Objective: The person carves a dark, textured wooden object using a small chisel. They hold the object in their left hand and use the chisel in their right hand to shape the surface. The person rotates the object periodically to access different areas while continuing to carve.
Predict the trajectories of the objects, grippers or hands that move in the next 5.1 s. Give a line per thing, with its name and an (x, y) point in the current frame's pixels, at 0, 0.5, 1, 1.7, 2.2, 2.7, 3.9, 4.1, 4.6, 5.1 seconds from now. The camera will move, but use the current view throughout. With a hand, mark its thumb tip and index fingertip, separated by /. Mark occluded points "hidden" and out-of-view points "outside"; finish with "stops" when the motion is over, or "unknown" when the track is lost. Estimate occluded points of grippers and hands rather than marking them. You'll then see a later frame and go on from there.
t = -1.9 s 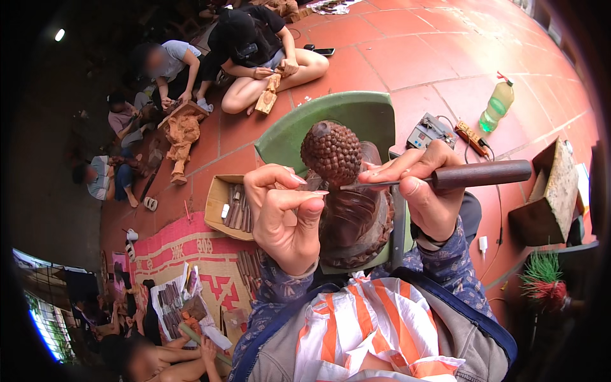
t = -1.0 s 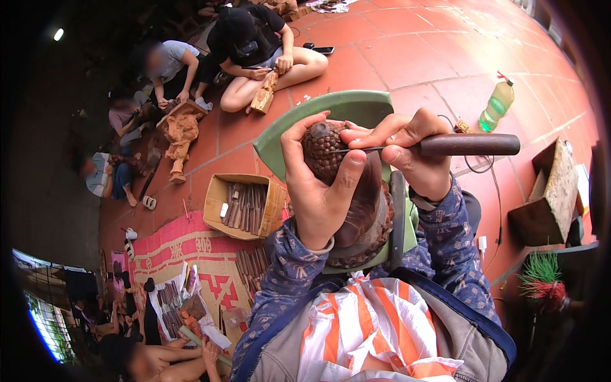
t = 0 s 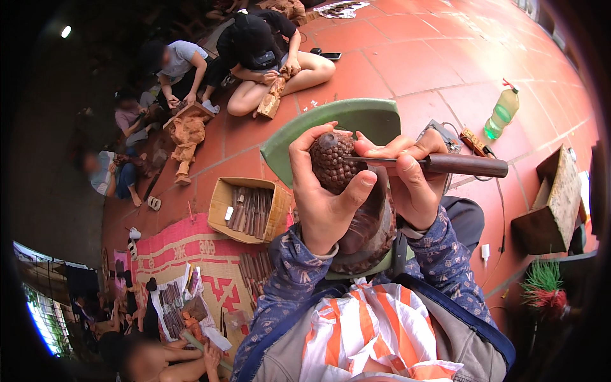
chisel with dark wooden handle: (430, 163) (427, 180) (424, 177) (432, 168) (435, 150) (437, 162) (436, 165) (435, 155) (437, 161) (432, 173)
left hand: (375, 174)/(328, 125) (367, 166)/(327, 127) (366, 164)/(327, 125) stops
right hand: (400, 157)/(407, 156) (390, 170)/(399, 166) (391, 166)/(401, 167) (392, 168)/(404, 161) (387, 163)/(415, 151) (389, 171)/(417, 157) (391, 171)/(415, 158) (390, 165)/(418, 152) (393, 171)/(417, 158) (380, 177)/(409, 169)

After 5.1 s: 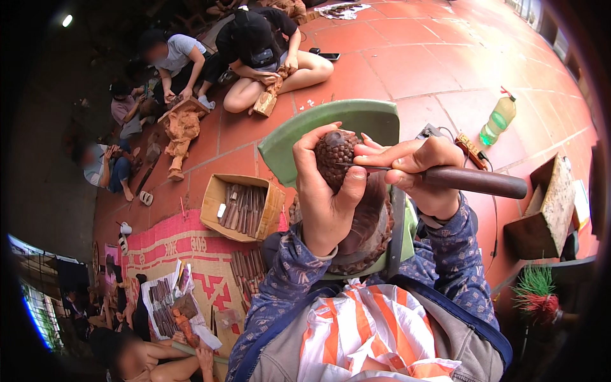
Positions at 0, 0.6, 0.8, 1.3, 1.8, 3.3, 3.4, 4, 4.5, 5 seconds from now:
dark wooden Buddha statue: (364, 204) (365, 206) (363, 206) (359, 207) (356, 213) (356, 213) (356, 213) (339, 208) stops
chisel with dark wooden handle: (435, 176) (437, 176) (439, 190) (449, 185) (457, 252) (413, 263) (413, 257) (368, 247) (365, 257) (372, 258)
left hand: (366, 163)/(329, 125) (370, 162)/(329, 122) (367, 166)/(329, 124) (365, 162)/(336, 125) (332, 261)/(319, 225) (349, 192)/(325, 154) (349, 142)/(328, 103) (358, 211)/(362, 123) (358, 203)/(361, 129) (369, 193)/(361, 127)
right hand: (384, 178)/(413, 171) (392, 169)/(414, 166) (390, 177)/(411, 176) (433, 171)/(438, 171) (407, 256)/(417, 257) (399, 304)/(396, 260) (383, 289)/(390, 258) (338, 261)/(360, 247) (334, 260)/(357, 247) (342, 256)/(365, 243)

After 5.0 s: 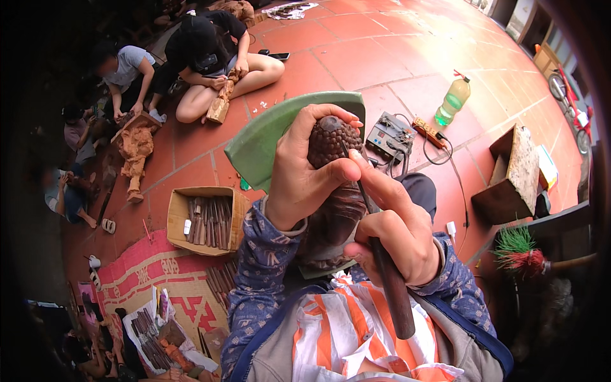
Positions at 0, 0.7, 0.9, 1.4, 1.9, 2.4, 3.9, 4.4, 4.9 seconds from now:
dark wooden Buddha statue: (338, 196) (341, 192) (338, 198) (344, 194) (343, 194) (343, 192) (352, 192) stops
chisel with dark wooden handle: (375, 241) (388, 240) (411, 225) (408, 231) (406, 231) (401, 236) (464, 133) (437, 151) (439, 161)
left hand: (366, 175)/(342, 114) (368, 184)/(342, 116) (364, 195)/(338, 114) (372, 195)/(338, 115) (373, 192)/(340, 114) (374, 186)/(340, 116) (368, 174)/(336, 122) (359, 171)/(333, 119) (359, 165)/(332, 119)
right hand: (344, 246)/(365, 228) (352, 254)/(374, 232) (378, 256)/(384, 226) (384, 265)/(393, 229) (387, 263)/(392, 227) (373, 262)/(385, 230) (505, 147)/(465, 147) (438, 155)/(423, 170) (422, 169)/(413, 175)

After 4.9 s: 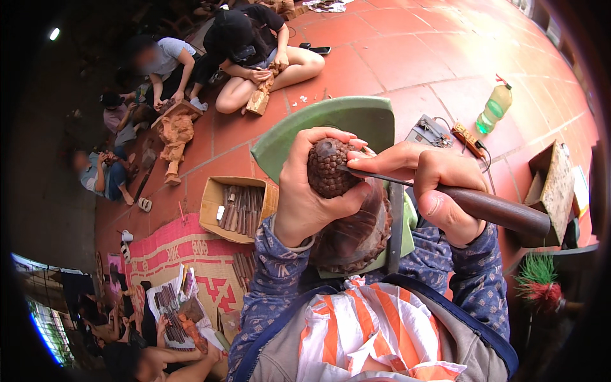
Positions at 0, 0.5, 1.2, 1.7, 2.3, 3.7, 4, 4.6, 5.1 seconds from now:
chisel with dark wooden handle: (445, 194) (458, 168) (429, 203) (431, 188) (436, 184) (406, 249) (397, 244) (380, 242) (388, 244)
left hand: (370, 183)/(344, 135) (368, 182)/(342, 134) (369, 182)/(343, 133) (365, 182)/(340, 133) (365, 183)/(340, 132) (362, 214)/(341, 128) (366, 205)/(339, 126) (369, 201)/(339, 128) unknown
right hand: (420, 203)/(417, 204) (486, 210)/(453, 175) (415, 231)/(410, 213) (421, 222)/(413, 205) (424, 205)/(419, 201) (402, 303)/(381, 238) (384, 296)/(366, 235) (355, 253)/(368, 236) (363, 250)/(372, 239)

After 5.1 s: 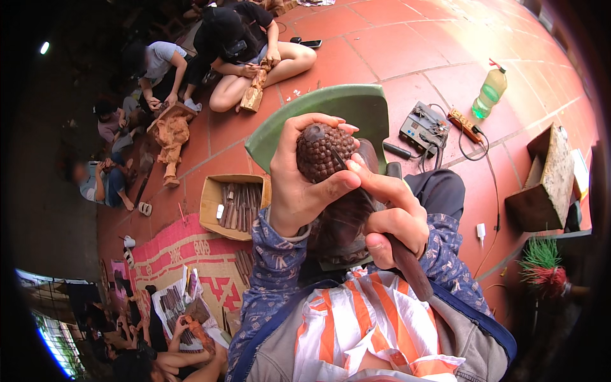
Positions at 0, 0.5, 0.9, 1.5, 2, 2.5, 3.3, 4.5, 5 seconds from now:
dark wooden Buddha statue: (341, 200) (342, 200) (349, 199) (347, 200) (352, 194) stops
chisel with dark wooden handle: (386, 231) (398, 233) (418, 201) (418, 212) (437, 206) (433, 180) (431, 114) (432, 101) (439, 131)
right hand: (360, 238)/(369, 226) (370, 232)/(375, 225) (411, 207)/(398, 210) (397, 222)/(395, 215) (460, 228)/(406, 215) (374, 211)/(376, 199) (369, 133)/(383, 129) (370, 134)/(397, 127) (363, 143)/(395, 137)

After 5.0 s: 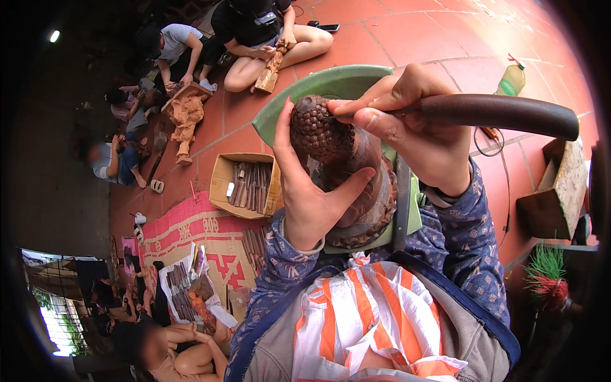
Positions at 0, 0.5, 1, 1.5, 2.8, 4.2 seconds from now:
dark wooden Buddha statue: (348, 168) (348, 169) (346, 169) (344, 169) (333, 168) (343, 174)
chisel with dark wooden handle: (441, 110) (416, 51) (439, 96) (439, 116) (443, 191) (419, 189)
right hand: (359, 119)/(393, 114) (356, 95)/(370, 94) (365, 106)/(385, 101) (358, 120)/(380, 111) (360, 197)/(380, 196) (394, 210)/(397, 199)

